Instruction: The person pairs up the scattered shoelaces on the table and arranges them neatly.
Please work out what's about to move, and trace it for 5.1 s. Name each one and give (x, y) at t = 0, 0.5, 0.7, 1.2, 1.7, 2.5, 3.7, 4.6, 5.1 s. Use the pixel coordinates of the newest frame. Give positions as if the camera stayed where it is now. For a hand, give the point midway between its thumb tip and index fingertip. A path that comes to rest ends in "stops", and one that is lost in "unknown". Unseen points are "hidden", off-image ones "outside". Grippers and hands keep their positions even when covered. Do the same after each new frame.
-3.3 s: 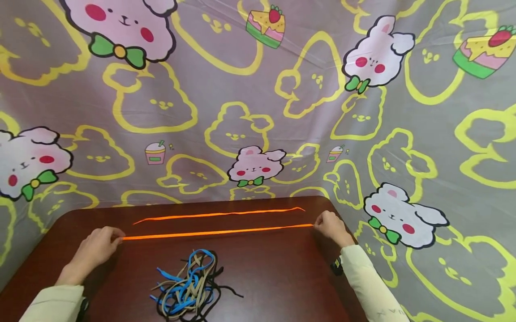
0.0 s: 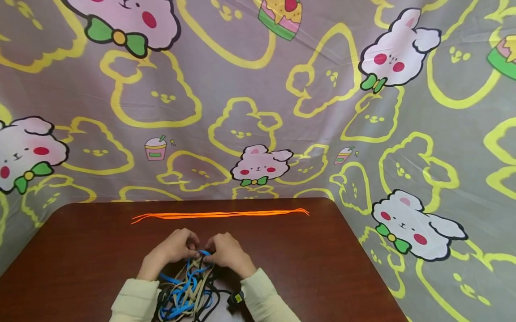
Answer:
blue shoelace: (203, 254) (203, 255) (202, 252) (208, 246) (221, 236) (231, 228) (231, 209) (250, 212) (237, 224)
blue shoelace: (178, 295) (178, 295) (178, 295) (178, 295) (178, 295) (178, 295) (173, 262) (181, 292) hidden
tangle of tan and black shoelaces: (192, 290) (192, 290) (192, 290) (192, 290) (192, 290) (192, 290) (191, 274) (188, 290) hidden
left hand: (199, 252) (199, 253) (198, 249) (202, 241) (204, 237) (208, 246) (178, 217) (188, 244) unknown
right hand: (204, 256) (204, 259) (204, 259) (210, 258) (233, 241) (257, 216) (285, 202) (318, 190) (299, 201)

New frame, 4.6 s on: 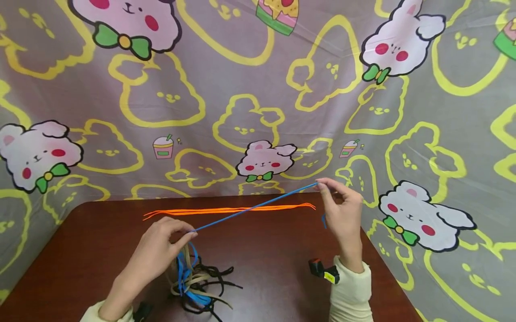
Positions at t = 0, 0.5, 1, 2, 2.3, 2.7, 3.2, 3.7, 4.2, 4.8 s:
blue shoelace: (254, 207) (242, 218) (241, 232) (261, 204) (330, 219) (322, 236) (274, 245) (259, 220) (253, 213) (237, 214)
blue shoelace: (187, 279) hidden hidden (174, 278) stops
tangle of tan and black shoelaces: (195, 279) hidden hidden (188, 277) (178, 280) stops
right hand: (319, 183) (301, 194) (292, 201) (358, 182) (395, 183) (337, 195) (283, 210) (279, 216) (294, 210) (306, 207)

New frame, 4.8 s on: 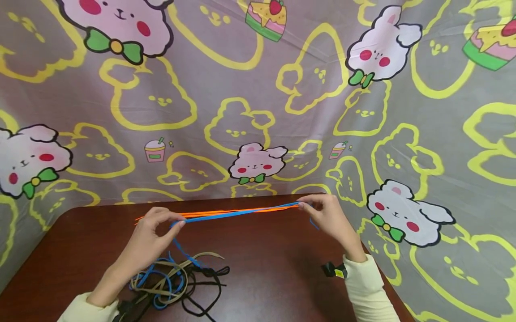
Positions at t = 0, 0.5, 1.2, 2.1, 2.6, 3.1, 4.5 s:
blue shoelace: (230, 215) (227, 216) (222, 217) (220, 225) (220, 222) (220, 220) (220, 217)
left hand: (183, 223) (159, 226) (135, 226) (128, 235) (130, 234) (132, 231) (170, 250)
right hand: (297, 206) (305, 210) (311, 212) (308, 221) (308, 219) (307, 216) (264, 223)

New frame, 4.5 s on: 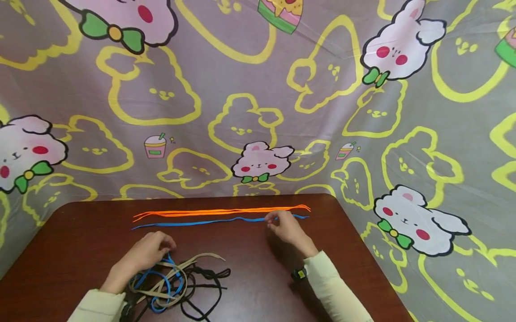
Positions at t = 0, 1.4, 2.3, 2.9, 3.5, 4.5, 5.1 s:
blue shoelace: (166, 279) (184, 256) (204, 233) (210, 237) (204, 232) (199, 221) (200, 215)
left hand: (170, 251) (189, 240) (195, 236) (202, 239) (179, 225) (138, 210) (116, 206)
right hand: (267, 224) (184, 249) (207, 239) (213, 246) (227, 248) (254, 239) (274, 226)

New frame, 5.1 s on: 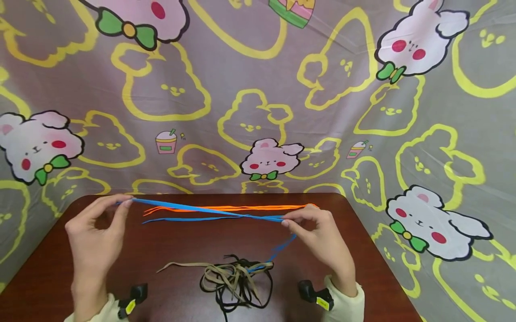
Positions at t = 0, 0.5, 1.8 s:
left hand: (128, 200) (121, 196) (92, 192)
right hand: (282, 224) (291, 221) (303, 217)

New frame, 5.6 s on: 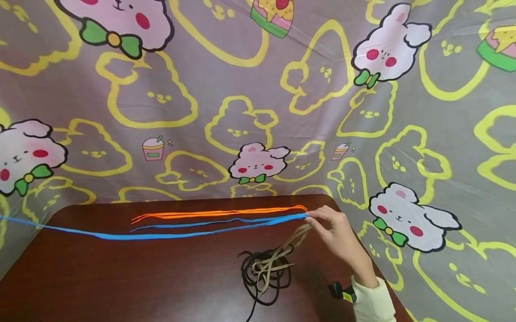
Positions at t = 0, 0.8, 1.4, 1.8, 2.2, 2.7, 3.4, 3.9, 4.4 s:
blue shoelace: (157, 236) (174, 246) (187, 218) (201, 225) (212, 229) (216, 235) (217, 227) stops
right hand: (305, 222) (306, 229) (323, 222) (324, 221) (316, 223) (310, 228) (308, 222) (307, 220) (299, 218)

